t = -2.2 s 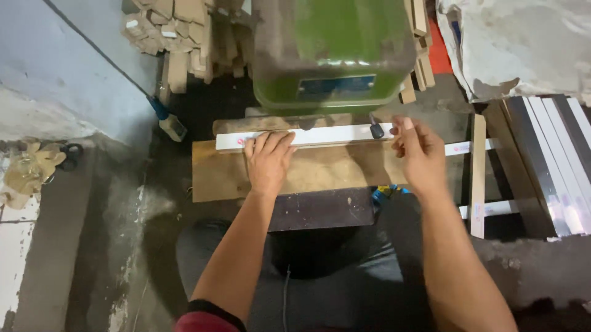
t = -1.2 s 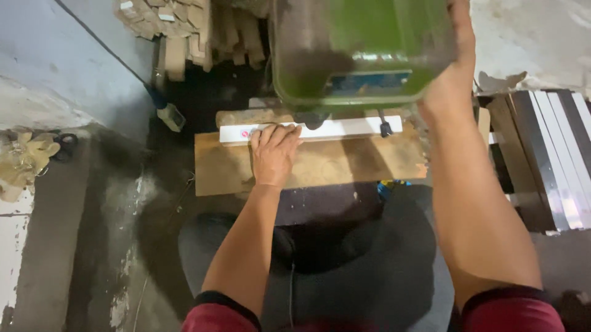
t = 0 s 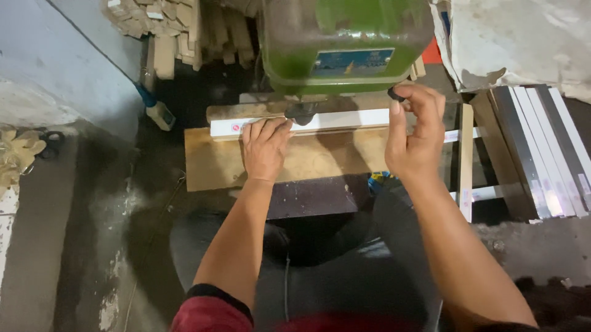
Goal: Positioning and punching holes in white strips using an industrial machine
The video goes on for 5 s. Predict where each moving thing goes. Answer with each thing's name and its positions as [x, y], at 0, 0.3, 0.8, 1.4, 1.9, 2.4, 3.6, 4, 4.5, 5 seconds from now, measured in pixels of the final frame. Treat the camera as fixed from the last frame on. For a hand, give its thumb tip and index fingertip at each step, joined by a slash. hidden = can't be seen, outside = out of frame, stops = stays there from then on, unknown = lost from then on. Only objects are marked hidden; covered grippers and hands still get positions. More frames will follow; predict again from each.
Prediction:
white strip with red logo: [301, 123] [302, 124] [299, 125] [300, 124] [302, 123] [343, 125] [338, 120] [339, 119] [342, 119] [345, 121]
machine feed lever with black knob: [395, 94] [419, 61] [387, 106] [376, 116] [376, 116] [376, 116] [368, 117] [367, 115] [365, 113] [397, 93]
left hand: [293, 134]/[291, 125] [291, 133]/[291, 124] [290, 134]/[291, 125] [292, 134]/[292, 125] [228, 131]/[208, 129] [258, 136]/[254, 132] [294, 141]/[290, 125] [290, 142]/[293, 122] stops
right hand: [397, 104]/[395, 92] [415, 69]/[411, 49] outside/[410, 16] [399, 122]/[384, 120] [391, 119]/[390, 121] [424, 122]/[424, 123] [376, 115]/[370, 123] [351, 20]/[350, 28] [410, 39]/[420, 2] [395, 115]/[401, 93]

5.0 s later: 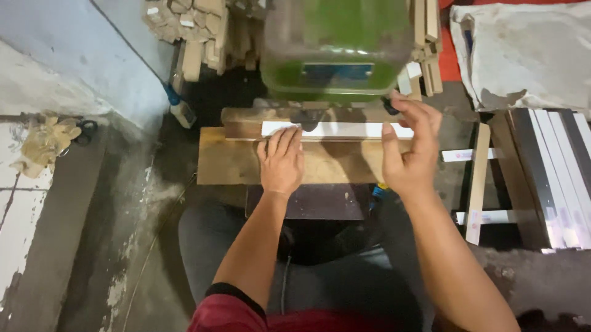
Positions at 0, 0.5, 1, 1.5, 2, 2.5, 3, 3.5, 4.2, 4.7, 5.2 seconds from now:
white strip with red logo: [349, 130] [353, 133] [349, 131] [348, 131] [356, 131] [383, 133] [380, 130] [376, 129] [377, 129] [377, 129] [377, 140]
machine feed lever with black knob: [392, 105] [397, 98] [377, 126] [377, 125] [377, 125] [377, 125] [377, 125] [373, 127] [379, 127] [392, 107] [392, 107]
left hand: [298, 148]/[301, 129] [298, 148]/[303, 132] [298, 148]/[301, 132] [296, 146]/[300, 131] [271, 139]/[276, 136] [297, 133]/[300, 130] [296, 131]/[296, 128] stops
right hand: [387, 125]/[392, 105] [402, 106]/[397, 95] [420, 10]/[407, 16] [408, 127]/[391, 133] [440, 134]/[441, 135] [464, 140]/[465, 140] [457, 141]/[472, 135] [378, 126]/[370, 125] [389, 25]/[387, 7] [385, 124]/[395, 99] [379, 126]/[396, 104]

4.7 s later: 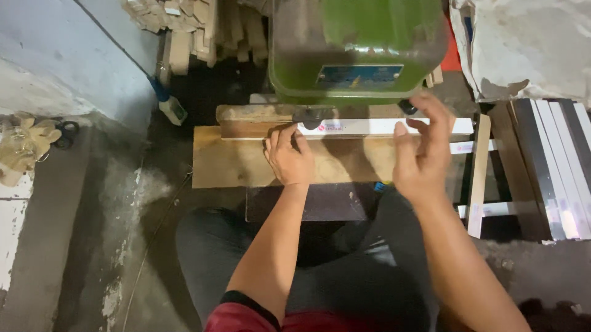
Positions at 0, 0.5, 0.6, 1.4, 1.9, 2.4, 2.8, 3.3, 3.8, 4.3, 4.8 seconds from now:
white strip with red logo: [385, 126] [385, 139] [385, 139] [388, 132] [390, 133] [344, 133] [277, 131] [272, 127] [269, 129] stops
machine feed lever with black knob: [407, 106] [406, 106] [407, 106] [395, 116] [382, 124] [382, 124] [382, 124] [382, 124] [388, 124] [380, 124] [369, 124]
left hand: [298, 133]/[297, 128] [298, 130]/[297, 128] [298, 128]/[296, 128] [299, 133]/[298, 133] [301, 134]/[298, 134] [250, 131]/[251, 131] [180, 134]/[174, 134] [179, 128]/[170, 124] [300, 139]/[299, 126] [298, 137]/[300, 129] [297, 136]/[296, 126]
right hand: [401, 125]/[414, 98] [393, 127]/[414, 103] [395, 126]/[415, 103] [406, 49]/[406, 53] [442, 122]/[437, 116] [442, 145]/[438, 139] [365, 139]/[367, 134] [360, 132]/[363, 131] [407, 123]/[394, 125] [383, 84]/[379, 98] [419, 40]/[420, 14]

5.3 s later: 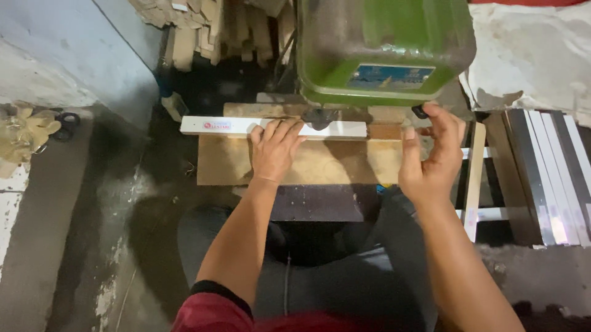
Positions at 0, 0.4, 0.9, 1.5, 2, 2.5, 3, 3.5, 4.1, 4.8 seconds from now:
white strip with red logo: [274, 127] [274, 127] [277, 127] [281, 128] [265, 129] [241, 127] [242, 125] [242, 126] stops
machine feed lever with black knob: [421, 111] [420, 110] [389, 122] [396, 125] [385, 126] [385, 126] [385, 126] [383, 124] [397, 132] [421, 109]
left hand: [307, 138]/[302, 124] [305, 138]/[304, 126] [305, 139]/[304, 128] [301, 140]/[302, 127] [184, 124]/[160, 124] [167, 128]/[129, 121] [309, 139]/[307, 123] [310, 136]/[309, 126] [306, 138]/[307, 128] [311, 137]/[304, 124]
right hand: [411, 131]/[427, 110] [418, 126]/[427, 107] [453, 62]/[454, 49] [402, 117]/[387, 123] [354, 141]/[353, 137] [331, 133]/[330, 131] [358, 137]/[353, 133] [384, 120]/[378, 130] [432, 17]/outside [419, 130]/[424, 109]

